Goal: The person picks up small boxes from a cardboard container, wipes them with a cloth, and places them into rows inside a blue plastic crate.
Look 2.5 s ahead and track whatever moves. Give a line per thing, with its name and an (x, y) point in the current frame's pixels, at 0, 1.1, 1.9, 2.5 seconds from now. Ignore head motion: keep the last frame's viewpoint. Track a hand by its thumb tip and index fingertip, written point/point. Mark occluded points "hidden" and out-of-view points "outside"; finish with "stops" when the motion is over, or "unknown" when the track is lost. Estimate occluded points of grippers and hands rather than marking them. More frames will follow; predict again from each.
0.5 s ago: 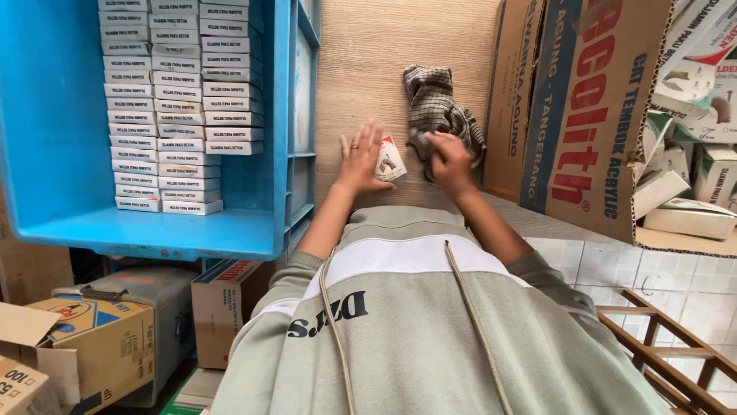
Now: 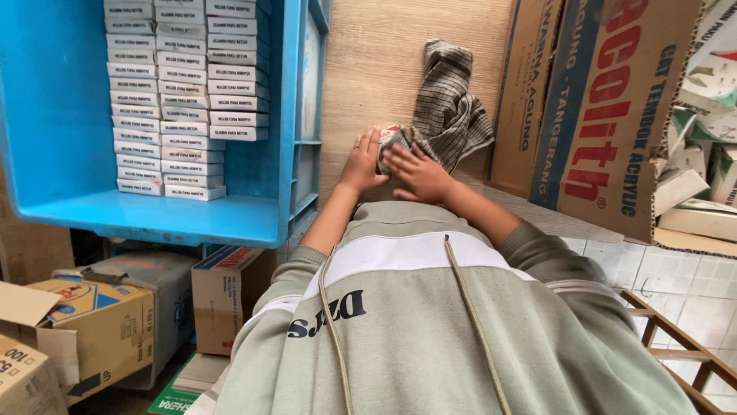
small white and red box: (388, 145) hidden (385, 153) (405, 145)
left hand: (395, 180)/(387, 120) (393, 176)/(383, 112) (399, 179)/(380, 109) (414, 180)/(410, 103)
right hand: (382, 199)/(368, 161) (370, 172)/(358, 137) (381, 164)/(377, 126) (405, 180)/(383, 168)

